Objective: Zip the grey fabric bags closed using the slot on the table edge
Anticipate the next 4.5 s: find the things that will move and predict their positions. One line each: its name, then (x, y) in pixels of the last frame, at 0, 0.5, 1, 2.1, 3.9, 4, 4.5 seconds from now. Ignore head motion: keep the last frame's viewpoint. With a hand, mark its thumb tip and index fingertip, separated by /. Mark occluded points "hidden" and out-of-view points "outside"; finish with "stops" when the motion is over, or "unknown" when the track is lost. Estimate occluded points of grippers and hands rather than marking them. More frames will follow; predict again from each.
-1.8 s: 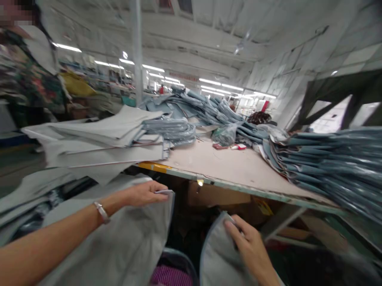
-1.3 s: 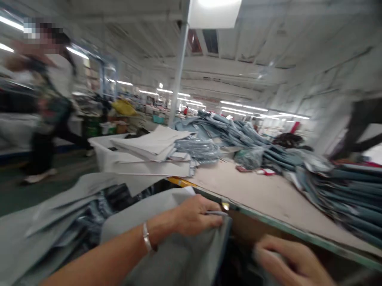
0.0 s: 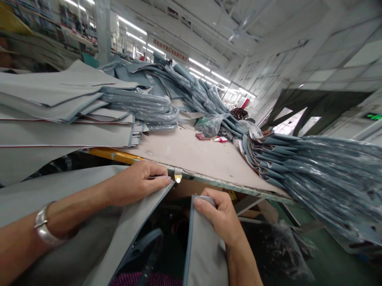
grey fabric panel with blue zipper edge: (116, 234) (143, 216) (146, 210) (152, 209) (150, 209) (151, 208) (146, 213)
grey fabric panel with blue zipper edge: (207, 246) (192, 216) (192, 212) (192, 212) (188, 209) stops
left hand: (171, 182)/(154, 190) (171, 180)/(158, 189) (173, 181)/(160, 188) (176, 178)/(162, 186) (165, 184)/(165, 178) (165, 183)/(164, 178) (167, 188)/(162, 180)
right hand: (194, 200)/(206, 213) (182, 188)/(190, 195) (181, 188)/(189, 193) (181, 183)/(187, 189) stops

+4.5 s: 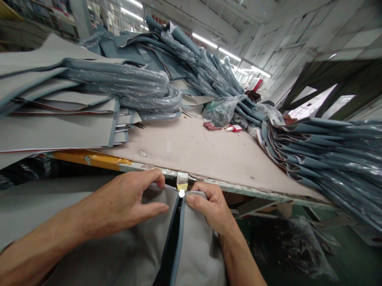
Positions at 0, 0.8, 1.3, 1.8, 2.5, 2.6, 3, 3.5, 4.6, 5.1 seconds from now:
left hand: (166, 204)/(160, 190) (165, 206)/(163, 192) (164, 207)/(165, 192) (168, 192)/(158, 198) (172, 201)/(169, 198) (176, 199)/(171, 190) (174, 198)/(162, 210) (167, 200)/(162, 211) (180, 191)/(165, 204) (180, 191)/(167, 205)

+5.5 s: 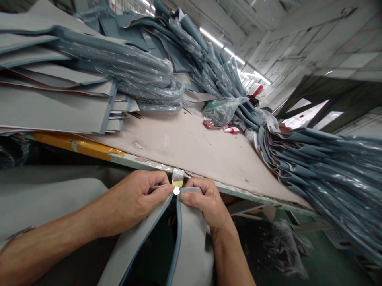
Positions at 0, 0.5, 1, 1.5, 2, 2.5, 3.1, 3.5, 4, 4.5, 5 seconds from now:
grey fabric panel with blue zipper edge: (125, 248) (132, 245) (138, 243) (130, 241) (132, 239) (134, 237) (139, 234) (134, 237) (143, 240) (145, 239) (143, 234)
left hand: (176, 187)/(159, 201) (177, 183)/(160, 198) (178, 182)/(159, 195) (176, 185)/(158, 198) (178, 187)/(160, 198) (178, 185)/(161, 197) (181, 182)/(168, 196) (182, 187)/(166, 196) (176, 184)/(163, 198) (177, 181)/(164, 194) (181, 194)/(164, 194)

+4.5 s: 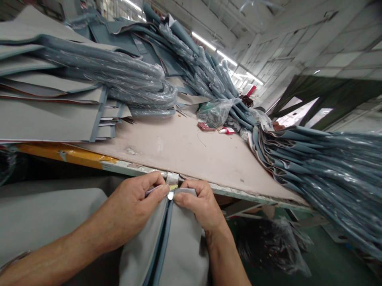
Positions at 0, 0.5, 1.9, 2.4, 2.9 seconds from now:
grey fabric panel with blue zipper edge: (138, 248) (136, 243) (130, 245) (134, 246) (135, 245)
left hand: (171, 185)/(158, 200) (175, 199)/(159, 199) (174, 200)/(165, 208) (175, 202)/(165, 203) (174, 203)/(161, 202)
right hand: (174, 197)/(182, 204) (172, 200)/(182, 207) (173, 207)/(185, 211) (174, 201)/(184, 207) (175, 202)/(183, 208)

